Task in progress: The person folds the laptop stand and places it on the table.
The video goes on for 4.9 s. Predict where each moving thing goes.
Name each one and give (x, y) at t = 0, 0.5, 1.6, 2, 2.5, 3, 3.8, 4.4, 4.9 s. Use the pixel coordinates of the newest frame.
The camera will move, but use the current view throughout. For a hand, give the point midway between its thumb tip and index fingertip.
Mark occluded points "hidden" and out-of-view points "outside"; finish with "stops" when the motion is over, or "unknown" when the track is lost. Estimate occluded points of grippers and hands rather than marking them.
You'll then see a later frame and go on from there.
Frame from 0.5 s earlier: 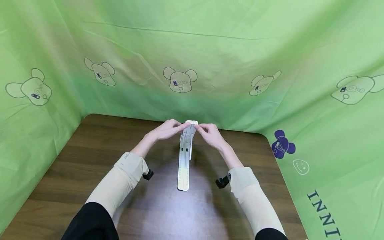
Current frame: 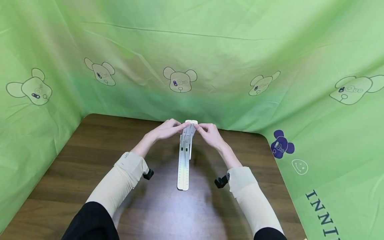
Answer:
left hand: (198, 127) (198, 127) (190, 143) (192, 144) (192, 145) (192, 145) (192, 140) (192, 139) (191, 129)
right hand: (204, 126) (204, 127) (204, 149) (202, 153) (200, 155) (199, 154) (199, 142) (199, 143) (211, 130)

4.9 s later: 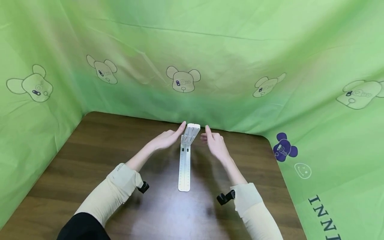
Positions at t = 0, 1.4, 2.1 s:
left hand: (194, 130) (194, 158) (192, 175)
right hand: (213, 131) (199, 159) (198, 177)

